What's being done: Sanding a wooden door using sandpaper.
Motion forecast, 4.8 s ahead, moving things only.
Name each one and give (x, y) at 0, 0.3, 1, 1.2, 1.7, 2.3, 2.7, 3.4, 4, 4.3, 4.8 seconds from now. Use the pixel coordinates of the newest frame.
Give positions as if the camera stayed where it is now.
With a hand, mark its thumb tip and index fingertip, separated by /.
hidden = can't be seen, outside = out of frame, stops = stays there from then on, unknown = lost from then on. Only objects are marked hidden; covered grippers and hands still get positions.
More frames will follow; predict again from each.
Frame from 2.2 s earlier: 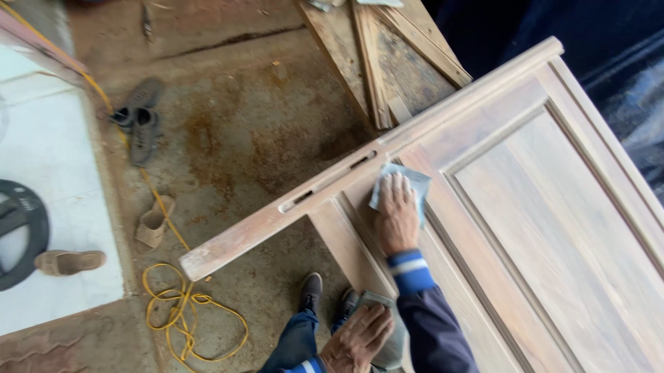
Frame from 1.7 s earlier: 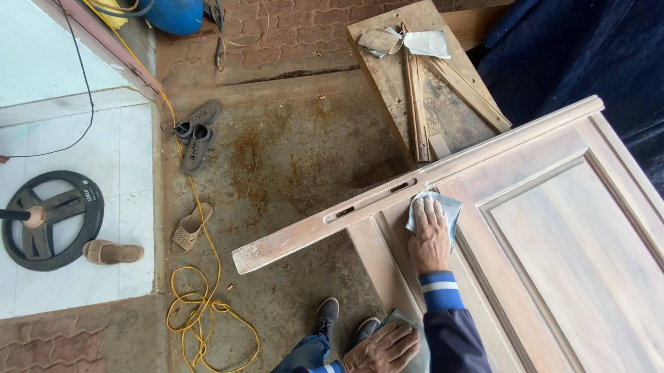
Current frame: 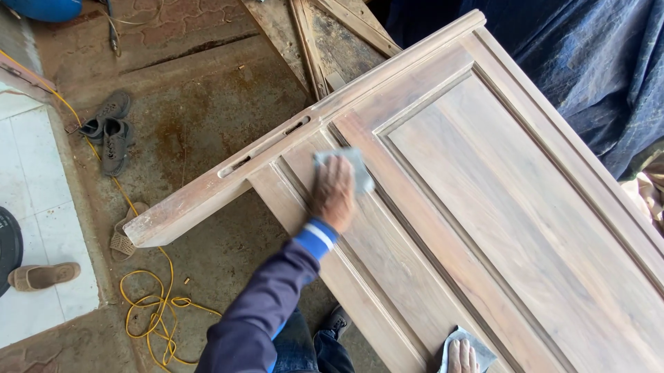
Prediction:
grey folded sandpaper: (347, 171) (388, 242) (324, 177) (327, 256) (339, 283) (336, 287) (329, 195) (324, 179) (323, 169) (321, 166) (322, 164)
light blue folded sandpaper: hidden outside (448, 351) (396, 248) (337, 201) (316, 179) (467, 332) (439, 305) (402, 253) outside outside
left hand: (348, 185)/(347, 156) (386, 246)/(394, 229) (322, 183)/(325, 167) (316, 266)/(327, 246) (325, 298)/(339, 271) (323, 298)/(338, 274) (319, 206)/(329, 181) (318, 194)/(324, 168) (314, 187)/(325, 163) stops

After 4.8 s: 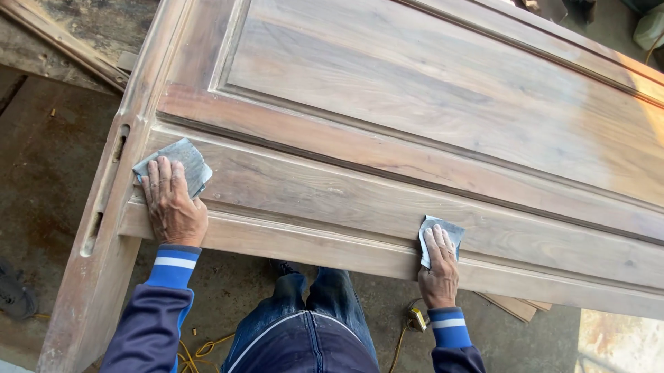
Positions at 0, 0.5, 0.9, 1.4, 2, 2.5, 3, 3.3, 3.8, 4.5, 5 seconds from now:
grey folded sandpaper: (177, 168) (179, 166) (177, 165) (169, 172) (168, 187) (169, 186) (168, 185) (166, 185) (169, 180) (374, 220) (194, 157)
light blue folded sandpaper: (441, 240) (411, 239) (385, 231) (341, 219) (298, 228) (275, 215) (412, 243) (238, 182) (377, 216) (487, 255) (411, 239)
left hand: (188, 193)/(175, 161) (191, 189)/(177, 159) (187, 191)/(173, 158) (180, 194)/(164, 161) (172, 205)/(162, 182) (177, 206)/(164, 181) (175, 204)/(162, 180) (171, 204)/(159, 179) (177, 197)/(163, 170) (358, 224)/(363, 199) (212, 184)/(197, 153)
right hand: (434, 261)/(427, 230) (401, 258)/(397, 229) (380, 251)/(369, 223) (347, 242)/(320, 224) (306, 248)/(280, 241) (279, 234)/(253, 229) (413, 255)/(393, 252) (256, 207)/(221, 198) (379, 233)/(358, 215) (470, 261)/(476, 241) (400, 252)/(402, 227)

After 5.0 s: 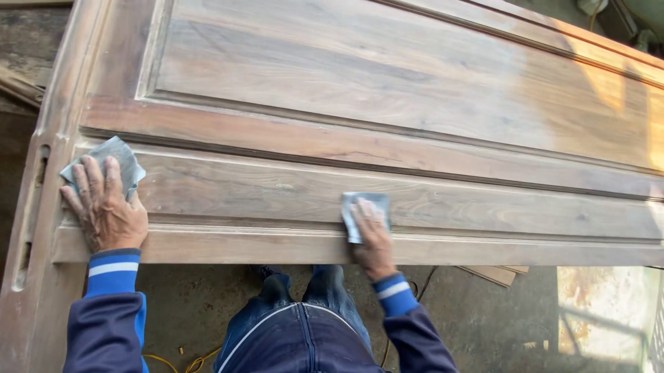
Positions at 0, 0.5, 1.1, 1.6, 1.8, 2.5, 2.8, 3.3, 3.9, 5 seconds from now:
grey folded sandpaper: (108, 168) (118, 168) (203, 171) (345, 193) (346, 195) (343, 192) (342, 193) (338, 184) (365, 183) (364, 185)
light blue folded sandpaper: (365, 216) (356, 217) (388, 207) (390, 200) (499, 205) (523, 224) (408, 227) (475, 217) (494, 202) (421, 188)
left hand: (137, 194)/(110, 163) (146, 189)/(116, 168) (227, 191)/(202, 162) (343, 214)/(352, 182) (344, 217)/(352, 184) (343, 215)/(349, 181) (342, 218)/(349, 183) (339, 208)/(343, 171) (363, 210)/(354, 180) (356, 212)/(352, 183)
right hand: (358, 231)/(352, 205) (351, 235)/(340, 209) (389, 229)/(375, 198) (385, 222)/(380, 191) (491, 217)/(491, 195) (501, 230)/(506, 212) (404, 248)/(397, 222) (477, 238)/(459, 221) (498, 218)/(481, 214) (429, 204)/(410, 200)

